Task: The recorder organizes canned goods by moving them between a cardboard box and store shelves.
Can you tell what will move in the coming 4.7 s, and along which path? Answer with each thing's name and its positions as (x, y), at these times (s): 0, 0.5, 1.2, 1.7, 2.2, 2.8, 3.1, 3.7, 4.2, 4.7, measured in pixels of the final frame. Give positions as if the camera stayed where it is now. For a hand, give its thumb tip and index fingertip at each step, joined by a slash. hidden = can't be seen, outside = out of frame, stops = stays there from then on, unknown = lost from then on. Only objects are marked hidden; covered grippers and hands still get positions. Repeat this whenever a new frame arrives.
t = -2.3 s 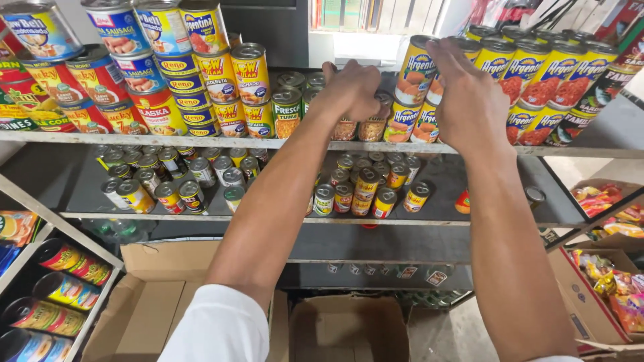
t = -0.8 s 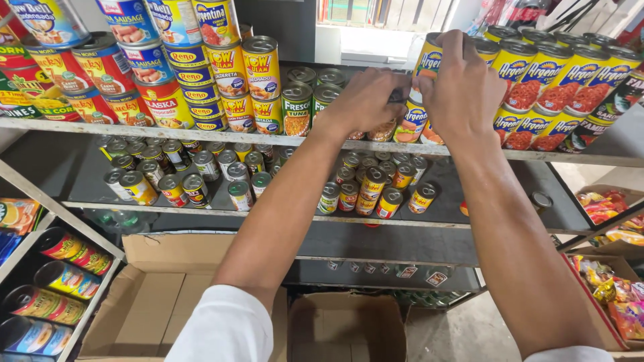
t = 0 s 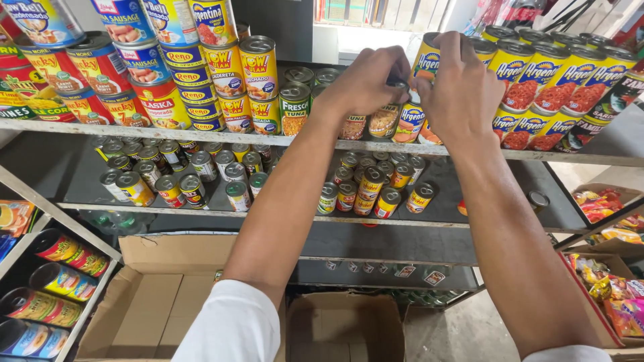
green Fresca tuna can: (385, 115) (400, 80) (272, 175) (123, 229) (156, 295) (194, 325) (203, 333) stops
left hand: (405, 96)/(402, 76) (417, 64)/(402, 28) (258, 132)/(274, 143) (119, 224)/(132, 196) (159, 289)/(167, 283) (197, 328)/(197, 330) (207, 340)/(204, 340) (207, 335)/(204, 332) (208, 333)/(202, 331) (206, 329)/(201, 327)
right hand: (415, 81)/(440, 47) (424, 71)/(433, 57) (310, 169)/(270, 174) (138, 228)/(130, 206) (159, 294)/(164, 288) (194, 331)/(191, 329) (200, 340)/(199, 341) (203, 336)/(203, 338) (202, 334)/(205, 336) (201, 337)/(209, 330)

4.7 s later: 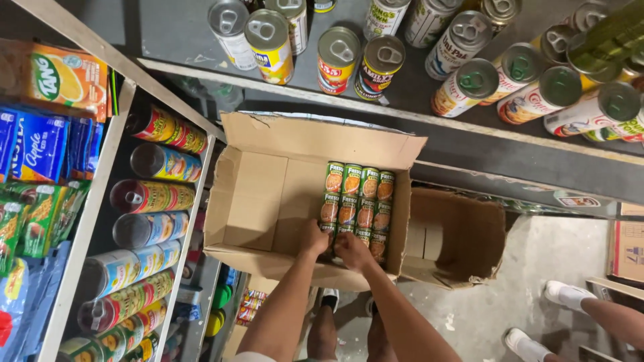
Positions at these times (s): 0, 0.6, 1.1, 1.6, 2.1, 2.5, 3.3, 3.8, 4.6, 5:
green Fresca tuna can: (327, 235) (323, 249) stops
left hand: (330, 230)/(321, 225) (357, 231)/(354, 224) (481, 277)/(472, 217) (469, 211)/(487, 223) outside outside unknown
right hand: (336, 245)/(339, 235) (352, 225)/(348, 224) (459, 207)/(408, 194) (545, 287)/(496, 243) outside outside unknown

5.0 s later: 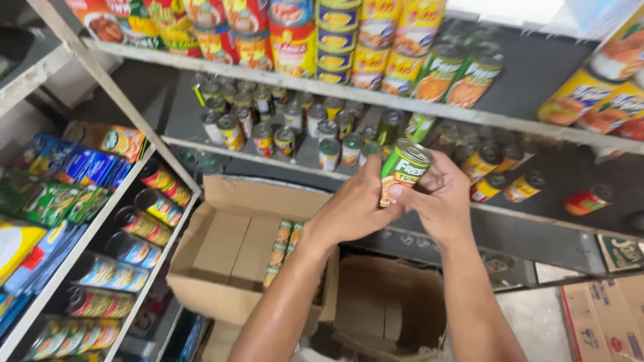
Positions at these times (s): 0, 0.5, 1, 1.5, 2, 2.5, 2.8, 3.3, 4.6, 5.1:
green Fresca tuna can: (404, 174) (304, 209) (276, 230) (259, 256) (261, 267) (268, 275) (263, 272) (266, 275) (277, 227) (268, 230)
left hand: (404, 208)/(387, 157) (299, 236)/(293, 187) (270, 241)/(275, 229) (258, 252)/(259, 251) (260, 270)/(259, 262) (264, 281)/(264, 273) (259, 276)/(259, 270) (264, 275)/(256, 265) (277, 230)/(271, 223) (277, 222)/(271, 217)
right hand: (393, 187)/(406, 151) (288, 211)/(295, 199) (266, 228)/(271, 225) (259, 248)/(264, 237) (263, 258)/(263, 254) (263, 270)/(266, 260) (265, 271)/(270, 253) (268, 273)/(277, 254) (268, 251)/(272, 231) (270, 235)/(274, 231)

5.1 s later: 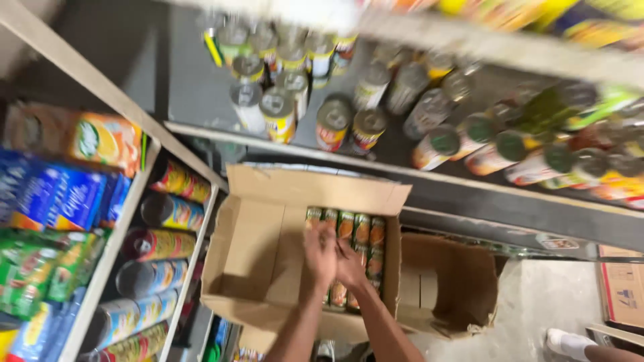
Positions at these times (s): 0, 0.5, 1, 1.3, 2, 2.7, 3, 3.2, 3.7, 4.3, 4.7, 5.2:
green Fresca tuna can: hidden outside outside outside outside outside outside (636, 257) (363, 262) (312, 268) (309, 265) (311, 261)
left hand: (337, 234)/(324, 224) (427, 292)/(405, 248) (514, 286)/(488, 296) (638, 286)/(594, 298) unknown
right hand: (328, 251)/(329, 242) (382, 256)/(363, 253) (475, 292)/(470, 294) (597, 304)/(599, 300) outside outside outside outside (381, 303)/(369, 280) (311, 275)/(314, 269) (310, 273)/(314, 267) (313, 269)/(320, 263)

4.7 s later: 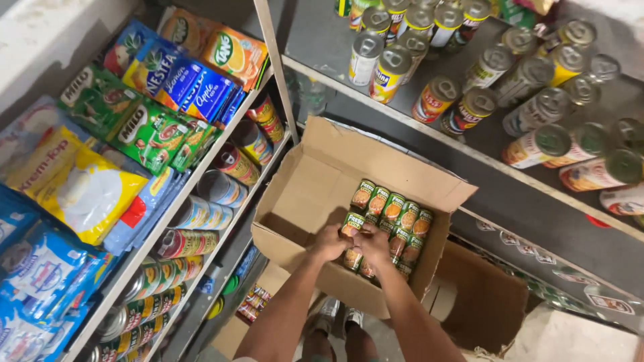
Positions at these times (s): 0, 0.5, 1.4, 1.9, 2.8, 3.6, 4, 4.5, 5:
green Fresca tuna can: (351, 225) (352, 223) (356, 220) (325, 246) stops
open cardboard box of tuna cans: (352, 216) (352, 216) (352, 216) (356, 216) (343, 242) (337, 258) (330, 263) (325, 258) (330, 255)
left hand: (352, 242)/(347, 235) (353, 231)/(348, 222) (358, 223)/(345, 214) (274, 223)/(253, 202) (259, 265)/(247, 261) (262, 307)/(243, 302) (264, 318)/(246, 320) (253, 313)/(250, 313) (259, 297)/(240, 300)
right hand: (353, 230)/(356, 228) (354, 230)/(361, 228) (361, 236)/(364, 225) (418, 249)/(432, 240) (421, 255)/(426, 255) (419, 246)/(420, 244) (410, 233)/(410, 233) (407, 224)/(407, 222) (395, 230)/(402, 219)

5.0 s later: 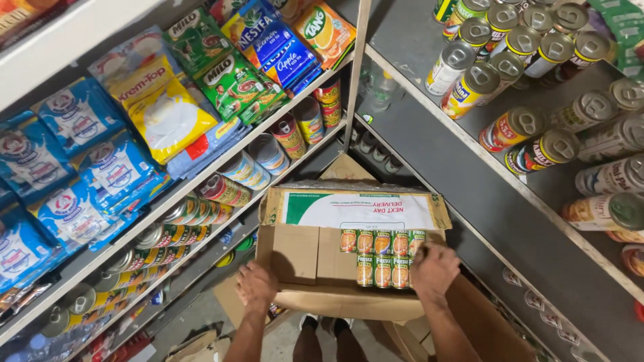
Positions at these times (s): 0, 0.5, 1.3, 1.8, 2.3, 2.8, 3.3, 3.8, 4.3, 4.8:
open cardboard box of tuna cans: (347, 253) (347, 238) (342, 241) (343, 243) (343, 248) (344, 250) (345, 249) (345, 255) (343, 254) (376, 288)
left hand: (269, 268)/(250, 264) (317, 201)/(311, 168) (315, 212)/(311, 180) (311, 212)/(311, 187) (317, 211)/(317, 192) (327, 210)/(319, 194) (389, 220)/(394, 201) (381, 213)/(380, 204) (258, 251)/(248, 252) (326, 244)/(308, 222)
right hand: (420, 253)/(430, 245) (400, 200)/(401, 167) (395, 207)/(394, 174) (392, 205)/(393, 181) (394, 208)/(393, 195) (400, 211)/(392, 199) (412, 204)/(411, 181) (409, 211)/(407, 205) (422, 258)/(436, 236) (419, 269)/(428, 257)

